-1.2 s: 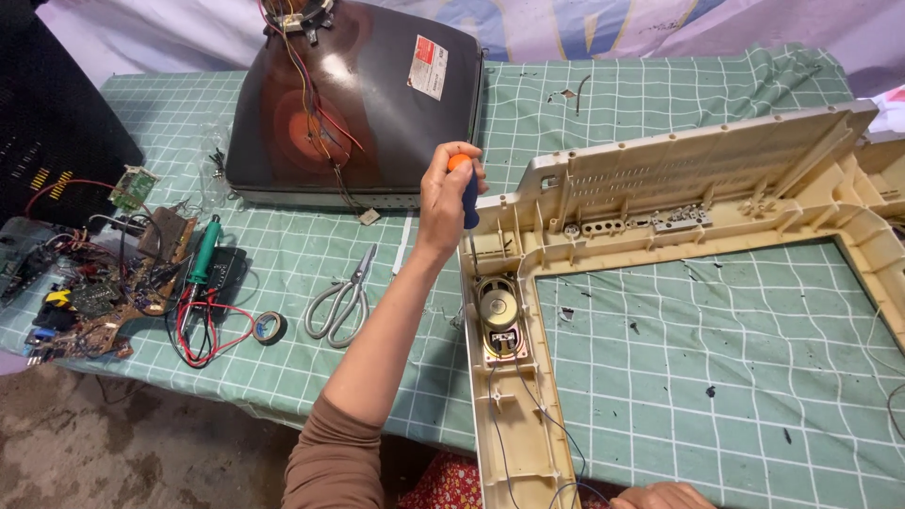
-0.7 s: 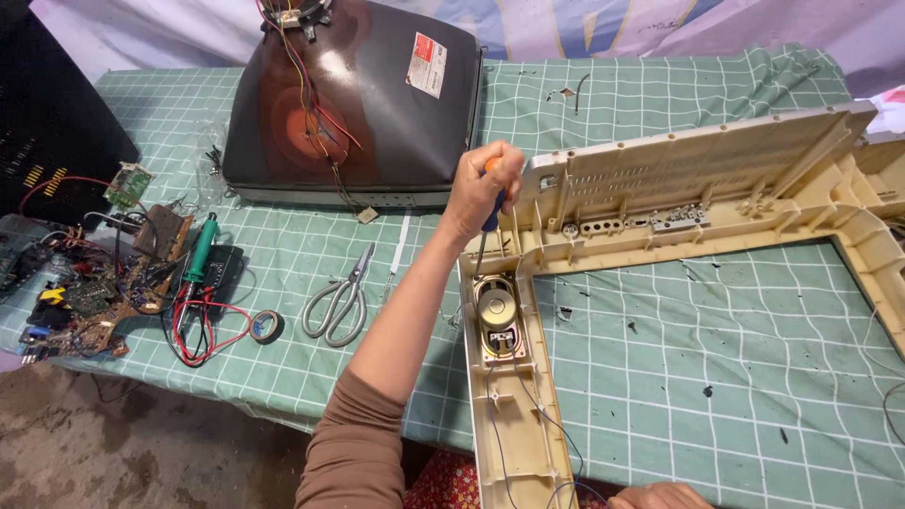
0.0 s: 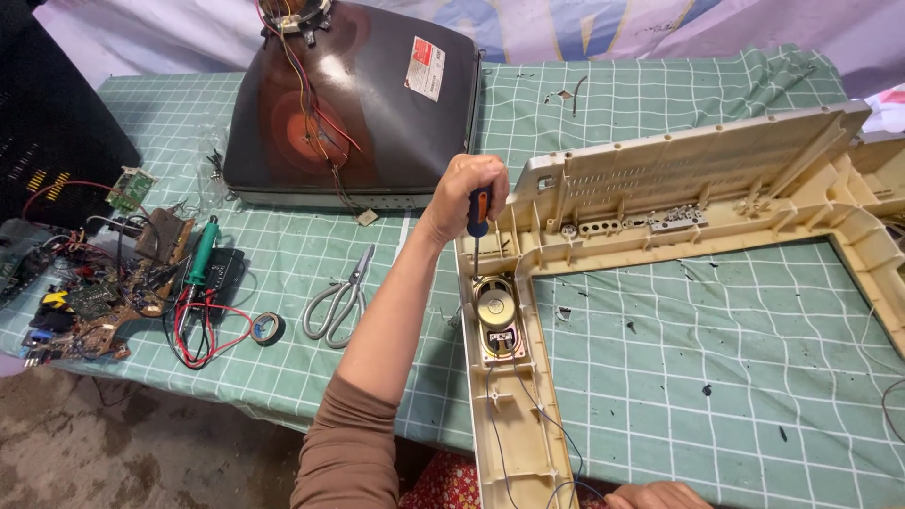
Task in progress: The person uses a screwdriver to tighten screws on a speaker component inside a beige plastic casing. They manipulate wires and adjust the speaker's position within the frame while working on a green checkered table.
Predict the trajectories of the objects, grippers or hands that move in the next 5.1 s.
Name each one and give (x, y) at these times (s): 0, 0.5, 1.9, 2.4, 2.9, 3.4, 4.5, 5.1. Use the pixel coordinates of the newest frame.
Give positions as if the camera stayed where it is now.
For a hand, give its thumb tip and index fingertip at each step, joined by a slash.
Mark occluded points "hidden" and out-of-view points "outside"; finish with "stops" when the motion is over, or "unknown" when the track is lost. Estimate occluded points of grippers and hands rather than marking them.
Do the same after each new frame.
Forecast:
blue and orange screwdriver: (478, 221) (484, 220) (471, 232) (470, 229) (461, 226) (488, 220) (494, 217) (500, 206)
left hand: (500, 171)/(490, 213) (494, 148)/(501, 189) (476, 159)/(488, 194) (490, 171)/(485, 210) (454, 146)/(465, 191) (480, 154)/(493, 196) (491, 158)/(500, 198) (516, 142)/(506, 178)
right hand: (621, 487)/(619, 502) (626, 487)/(616, 502) (618, 480)/(615, 498) (610, 483)/(612, 487) (614, 482)/(613, 492) (609, 486)/(611, 503) (607, 480)/(606, 486) (616, 480)/(609, 486)

